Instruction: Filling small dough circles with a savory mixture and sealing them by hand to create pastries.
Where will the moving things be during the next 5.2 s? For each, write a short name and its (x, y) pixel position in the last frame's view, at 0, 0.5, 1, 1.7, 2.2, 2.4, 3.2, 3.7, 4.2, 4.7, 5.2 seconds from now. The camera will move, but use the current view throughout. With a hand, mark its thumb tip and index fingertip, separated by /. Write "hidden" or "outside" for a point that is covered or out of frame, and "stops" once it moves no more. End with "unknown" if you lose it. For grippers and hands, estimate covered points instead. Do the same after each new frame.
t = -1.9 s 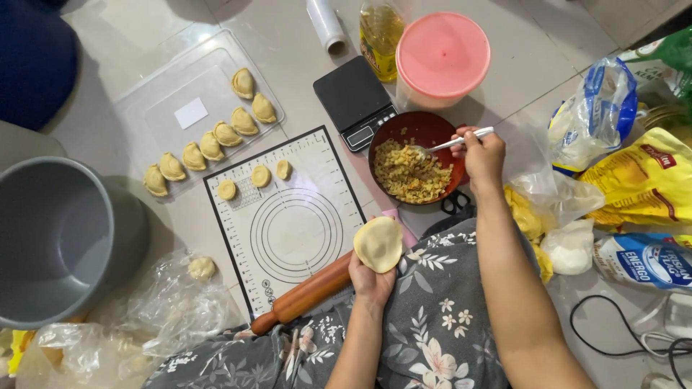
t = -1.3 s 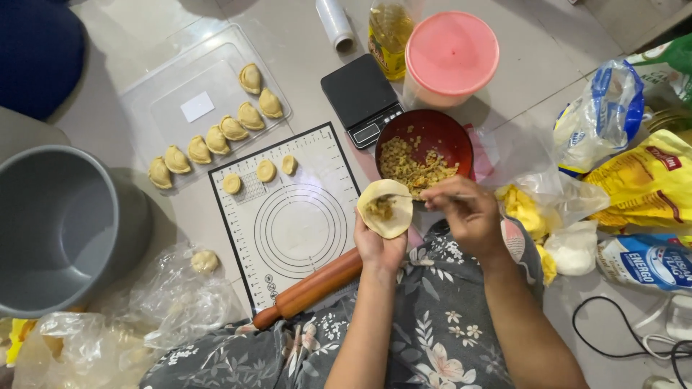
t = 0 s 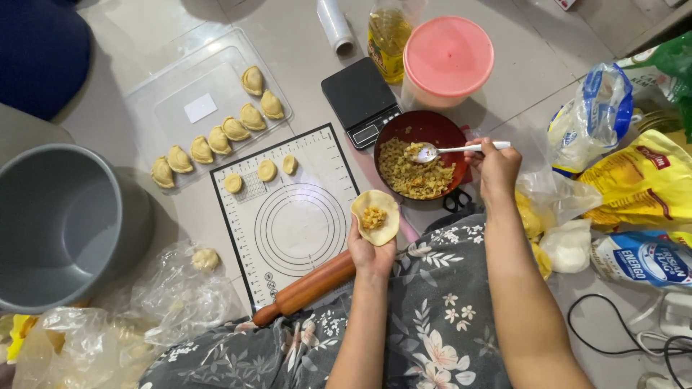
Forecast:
metal spoon: (456, 149) (419, 199) (461, 150) (454, 157) (454, 152) (438, 155) (448, 173) (360, 361) (399, 315) (388, 218) (388, 218)
dough wrapper pastry: (375, 217) (375, 213) (375, 217) (380, 224) (381, 225) (383, 226) (383, 235) (343, 315) (316, 344) (318, 343) (307, 349)
left hand: (352, 215)/(366, 201) (351, 213)/(367, 198) (351, 218)/(367, 204) (357, 222)/(373, 210) (358, 224)/(374, 211) (360, 224)/(376, 211) (358, 232)/(376, 218) (314, 307)/(339, 283) (285, 340)/(312, 312) (286, 341)/(312, 313) (287, 324)/(310, 303)
right hand: (492, 139)/(478, 143) (444, 193)/(440, 198) (492, 139)/(485, 146) (485, 143)/(474, 148) (486, 136)/(475, 144) (459, 139)/(452, 149) (483, 159)/(472, 163) (431, 363)/(425, 358) (473, 304)/(456, 309) (404, 236)/(410, 215) (294, 359)/(284, 348)

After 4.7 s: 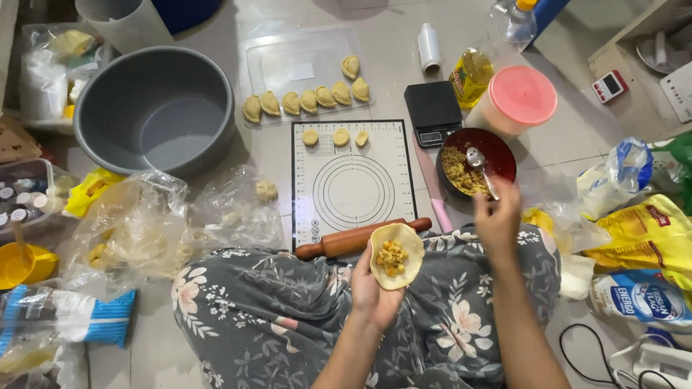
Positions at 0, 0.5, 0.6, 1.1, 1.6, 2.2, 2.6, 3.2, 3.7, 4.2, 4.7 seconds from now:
dough wrapper pastry: (395, 256) (384, 258) (379, 259) (373, 257) (384, 248) (394, 249) (394, 252) (399, 259) (402, 260) (401, 263) (405, 267)
left hand: (370, 246)/(393, 233) (360, 242)/(380, 234) (357, 245)/(379, 234) (349, 243)/(373, 235) (381, 242)/(377, 230) (403, 254)/(388, 234) (405, 256)/(391, 239) (397, 251)/(395, 245) (397, 252)/(396, 244) (401, 259)/(398, 249) (406, 264)/(403, 254)
right hand: (479, 197)/(490, 180) (389, 250)/(385, 239) (386, 254)/(380, 246) (387, 261)/(373, 258) (393, 252)/(393, 250) (406, 249)/(408, 246) (402, 249)/(402, 233) (404, 246)/(403, 246) (408, 247)/(409, 247) (404, 245)/(402, 246) (402, 240)/(394, 243)

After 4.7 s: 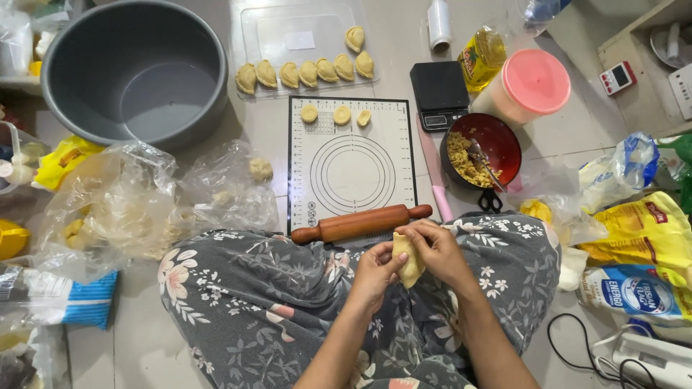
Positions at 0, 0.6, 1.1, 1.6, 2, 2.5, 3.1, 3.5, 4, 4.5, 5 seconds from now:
dough wrapper pastry: (407, 259) (396, 242) (403, 239) (402, 240) (404, 244) (409, 252) (408, 267) (406, 268) (402, 271) (402, 263) (399, 260)
left hand: (408, 256)/(404, 245) (388, 239)/(389, 229) (379, 241)/(390, 229) (401, 245)/(394, 222) (410, 260)/(399, 227) (408, 256)/(405, 236) (406, 265)/(403, 250) (383, 238)/(402, 250) (389, 244)/(400, 251) (388, 244)/(399, 248) (380, 242)/(394, 244)
right hand: (406, 231)/(397, 235) (408, 239)/(406, 233) (421, 246)/(413, 245) (409, 241)/(408, 230) (411, 240)/(409, 231) (413, 240)/(410, 235) (405, 243)/(405, 239) (404, 235)/(399, 240) (399, 239)/(397, 244) (404, 240)/(403, 242) (404, 240)/(402, 242)

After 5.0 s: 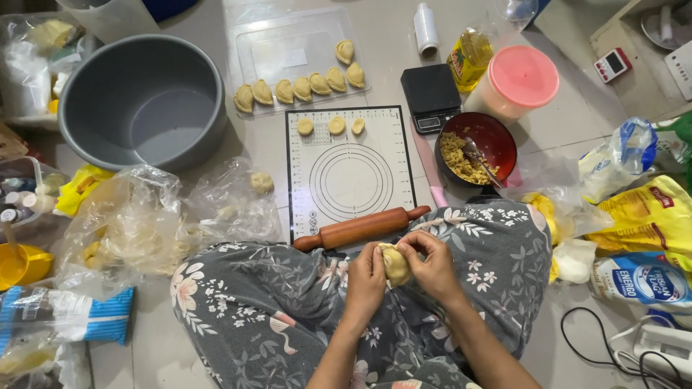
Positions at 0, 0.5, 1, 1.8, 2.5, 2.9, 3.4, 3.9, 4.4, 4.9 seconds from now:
dough wrapper pastry: (395, 265) (388, 260) (390, 261) (388, 260) (385, 258) (386, 257) (379, 258) (379, 257) (379, 256) (383, 260)
left hand: (375, 248)/(389, 249) (367, 246)/(383, 246) (369, 247)/(385, 247) (366, 248)/(383, 246) (367, 245)/(378, 243) stops

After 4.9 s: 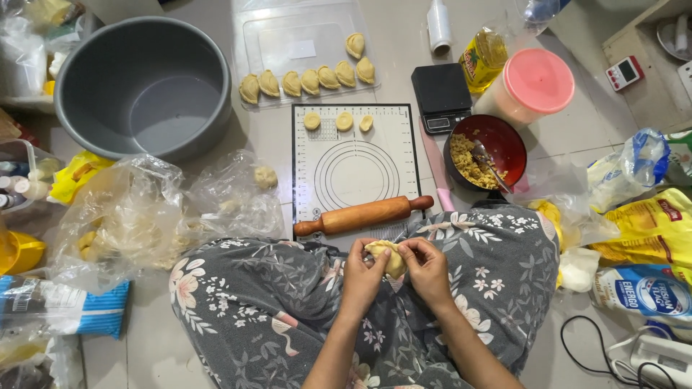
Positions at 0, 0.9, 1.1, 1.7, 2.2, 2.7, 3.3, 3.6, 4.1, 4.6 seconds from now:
dough wrapper pastry: (387, 258) (384, 257) (384, 257) (382, 258) (381, 257) (381, 260) (382, 265) (387, 278) stops
left hand: (388, 252)/(378, 242) (385, 251)/(377, 242) (387, 250)/(377, 242) (390, 258)/(382, 244) (392, 259)/(382, 246) (391, 266)/(385, 252) (391, 269)/(387, 259) (395, 274)/(391, 265) (395, 275)/(393, 267) (387, 255)/(394, 263)
right hand: (399, 247)/(397, 250) (392, 252)/(391, 248) (396, 250)/(393, 251) (394, 254)/(392, 253) (396, 252)/(393, 251) (392, 256)/(390, 252) (391, 261)/(390, 257) (396, 257)/(392, 259) stops

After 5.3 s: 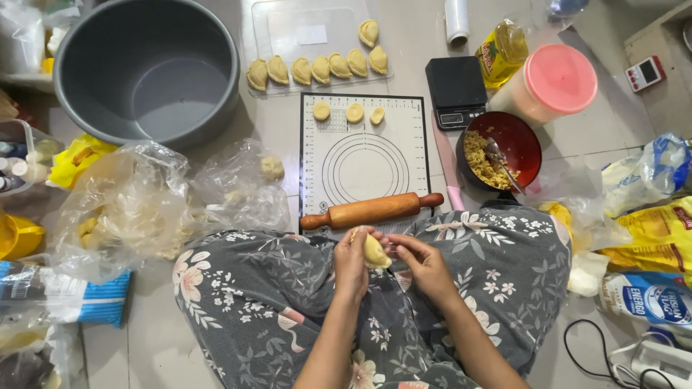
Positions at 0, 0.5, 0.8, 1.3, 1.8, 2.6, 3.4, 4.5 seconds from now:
dough wrapper pastry: (375, 252) (360, 195) (365, 167) (348, 35) (346, 41) stops
wooden rolling pin: (373, 211) (373, 211) (373, 211) (373, 211) (373, 211) (373, 211) (368, 170) (369, 177)
small dough piece: (377, 116) (377, 116) (377, 116) (377, 116) (377, 116) (369, 170) hidden (366, 162)
left hand: (362, 226)/(370, 226) (360, 186)/(365, 174) (364, 154)/(349, 132) (349, 175)/(331, 148) (349, 176)/(332, 149) (336, 179)/(330, 163) (356, 165)/(338, 139) (342, 157)/(325, 146)
right hand: (398, 251)/(388, 240) (370, 203)/(376, 182) (373, 172)/(375, 164) (353, 39)/(359, 34) (393, 95)/(390, 87) (358, 181)/(372, 159) (364, 182)/(381, 145) (378, 162)/(389, 146)

